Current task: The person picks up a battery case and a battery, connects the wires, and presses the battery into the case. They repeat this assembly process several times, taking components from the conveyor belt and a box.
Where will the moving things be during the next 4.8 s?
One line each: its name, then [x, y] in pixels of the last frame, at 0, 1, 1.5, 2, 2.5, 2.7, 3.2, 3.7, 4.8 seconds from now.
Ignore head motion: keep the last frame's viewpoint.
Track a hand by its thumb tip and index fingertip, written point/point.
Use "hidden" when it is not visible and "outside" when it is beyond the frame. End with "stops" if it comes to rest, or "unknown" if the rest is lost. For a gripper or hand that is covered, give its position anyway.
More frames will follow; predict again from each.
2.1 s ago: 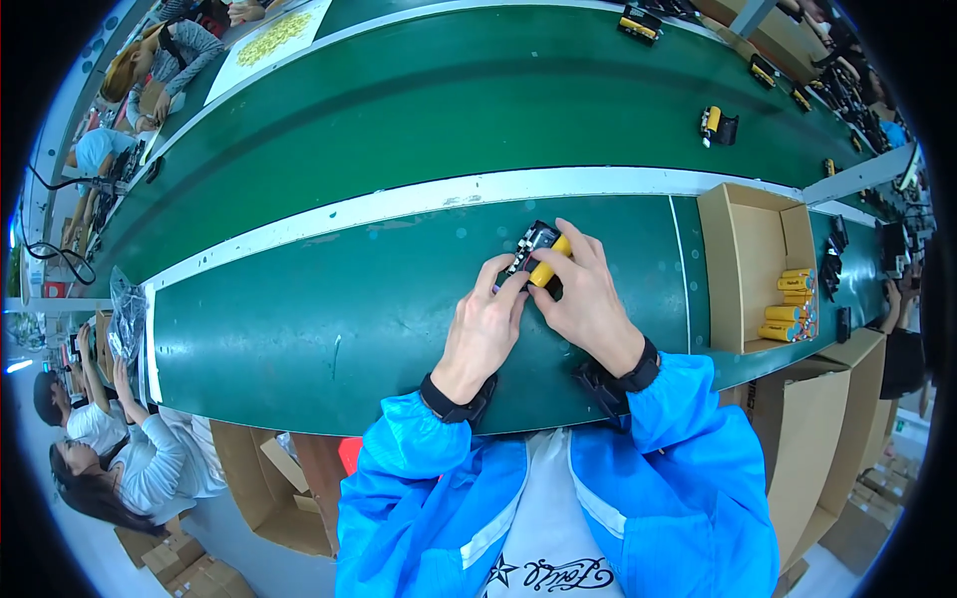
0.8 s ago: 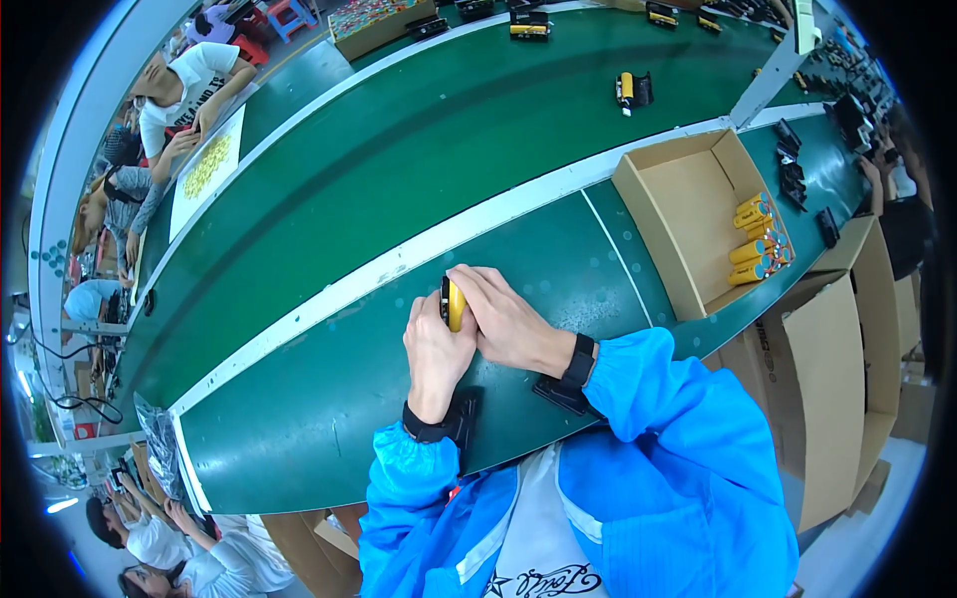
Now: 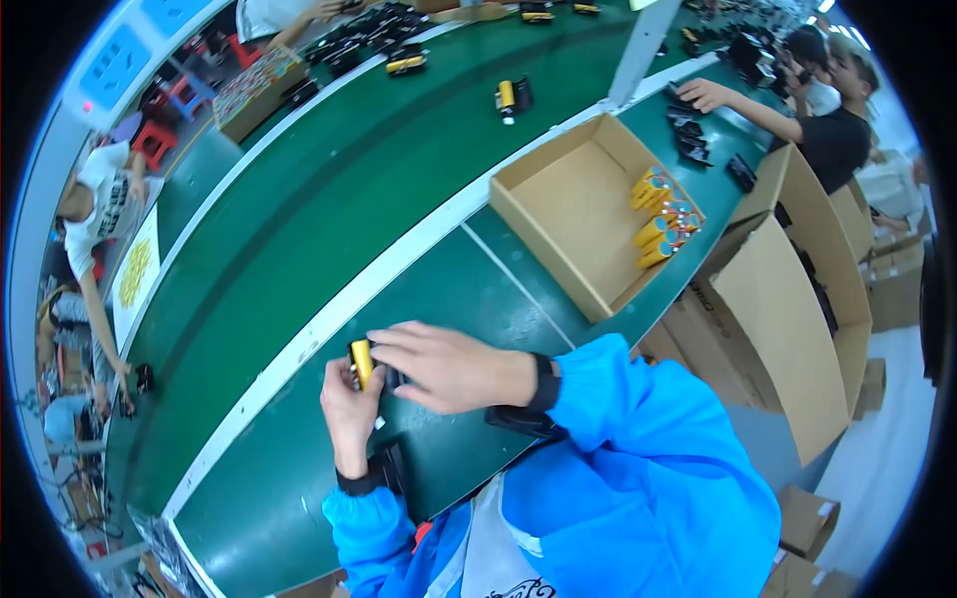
black battery case: [368, 363] [350, 380] [263, 303] [262, 291] stops
yellow battery: [362, 363] [334, 375] [251, 305] [256, 296] stops
black battery case: [144, 378] [144, 378] [144, 378] [144, 378] [155, 362] [156, 362] [264, 418] [290, 433] [303, 426]
yellow battery: hidden [655, 163] [625, 265] [512, 357] [502, 360] [497, 362] [487, 366] hidden [402, 427]
left hand: [374, 367]/[357, 372] [392, 355]/[367, 362] [309, 257]/[301, 275] [209, 324]/[185, 334] [175, 339]/[161, 349] [179, 355]/[168, 354] [312, 430]/[306, 412] [371, 434]/[359, 417] [366, 416]/[335, 391]
right hand: [415, 378]/[393, 345] [663, 178]/[666, 157] [644, 232]/[619, 219] [494, 332]/[499, 343] [499, 355]/[507, 359] [493, 356]/[501, 358] [468, 336]/[458, 345] [386, 430]/[392, 441] [360, 400]/[357, 397]

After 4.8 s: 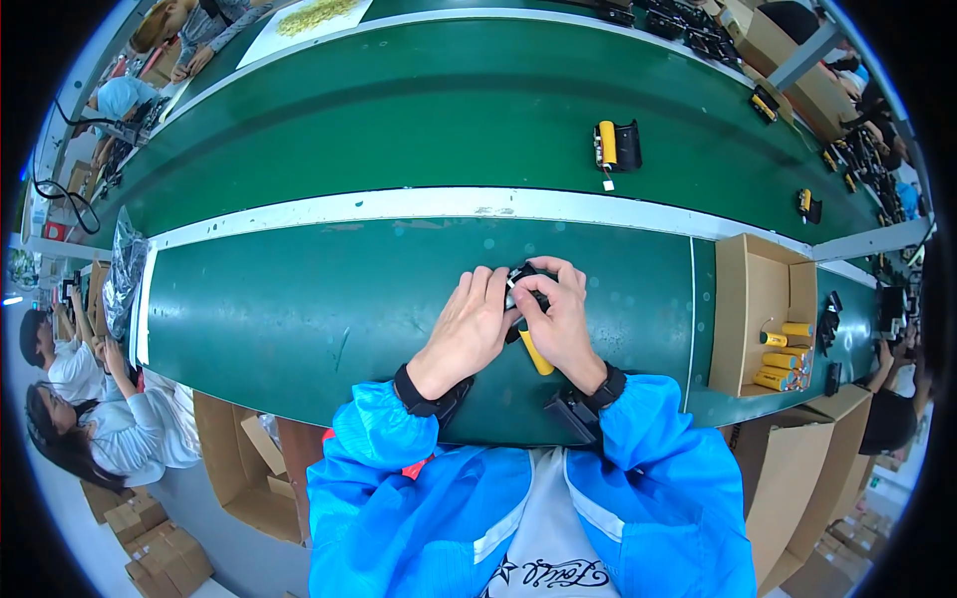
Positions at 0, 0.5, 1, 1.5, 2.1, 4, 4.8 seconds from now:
black battery case: [522, 287] [519, 286] [526, 296] [532, 282] [523, 281] [551, 290] [586, 136]
yellow battery: [537, 351] [538, 351] [541, 340] [565, 298] [532, 292] [540, 278] [576, 130]
black battery case: hidden [315, 81] [315, 81] [315, 81] [315, 81] [315, 81] [363, 70]
left hand: [510, 315]/[504, 269] [514, 310]/[503, 271] [514, 310]/[494, 276] [519, 301]/[497, 270] [493, 321]/[502, 281] [497, 287]/[477, 265] [397, 76]/[395, 47]
right hand: [517, 296]/[516, 291] [513, 289]/[514, 286] [550, 355]/[547, 328] [541, 313]/[550, 281] [508, 311]/[507, 282] [591, 323]/[597, 299] [787, 353]/[793, 346]

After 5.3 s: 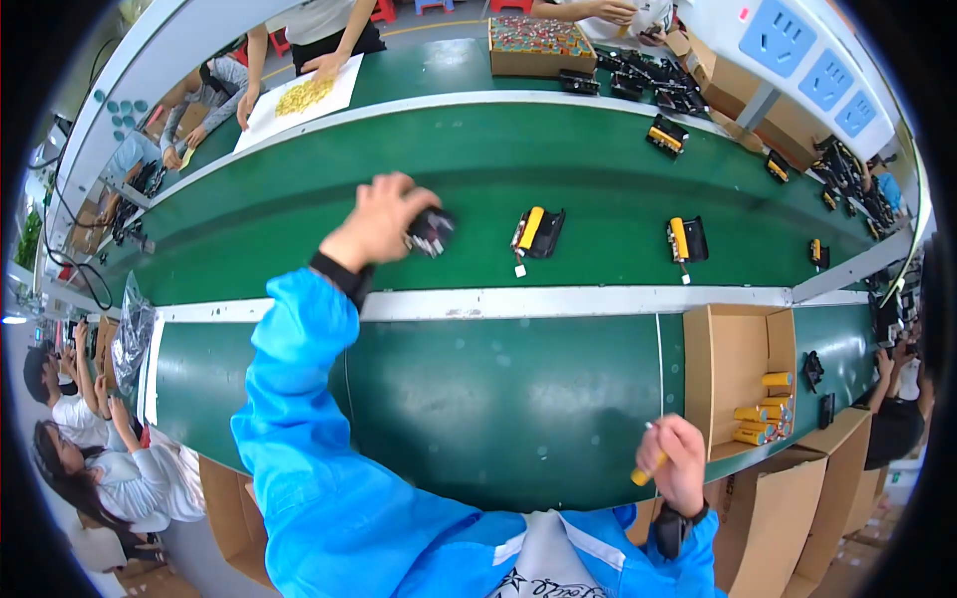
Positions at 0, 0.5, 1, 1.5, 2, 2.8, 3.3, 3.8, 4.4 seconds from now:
black battery case: [429, 230] [483, 374] [485, 378] [478, 368] [476, 368] [477, 376] [467, 364] [461, 366] [451, 361]
yellow battery: [649, 465] [555, 433] [544, 424] [534, 416] [527, 414] [502, 379] [460, 376] [447, 386] [430, 380]
left hand: [400, 237]/[429, 203] [462, 386]/[446, 348] [478, 407]/[452, 353] [466, 408]/[450, 362] [460, 408]/[445, 363] [456, 405]/[426, 361] [445, 398]/[412, 355] [426, 417]/[420, 380] [405, 416]/[410, 390]
right hand: [668, 428]/[653, 433] [540, 394]/[530, 403] [490, 394]/[490, 390] [467, 390]/[466, 383] [460, 390]/[456, 385] [499, 404]/[492, 378] [452, 402]/[448, 376] [438, 409]/[429, 386] [423, 405]/[415, 376]

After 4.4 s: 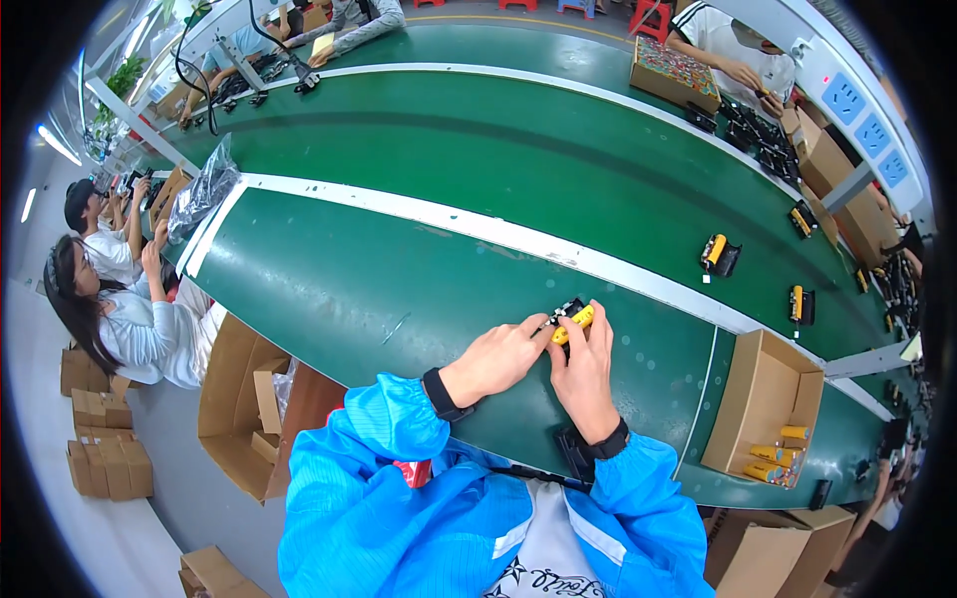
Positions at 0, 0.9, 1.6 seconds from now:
black battery case: [567, 317] [544, 307] [550, 313]
yellow battery: [574, 324] [548, 309] [544, 301]
left hand: [532, 350]/[546, 328] [549, 325]/[539, 299] [552, 301]/[527, 300]
right hand: [555, 345]/[564, 316] [536, 341]/[567, 294] [566, 324]/[584, 291]

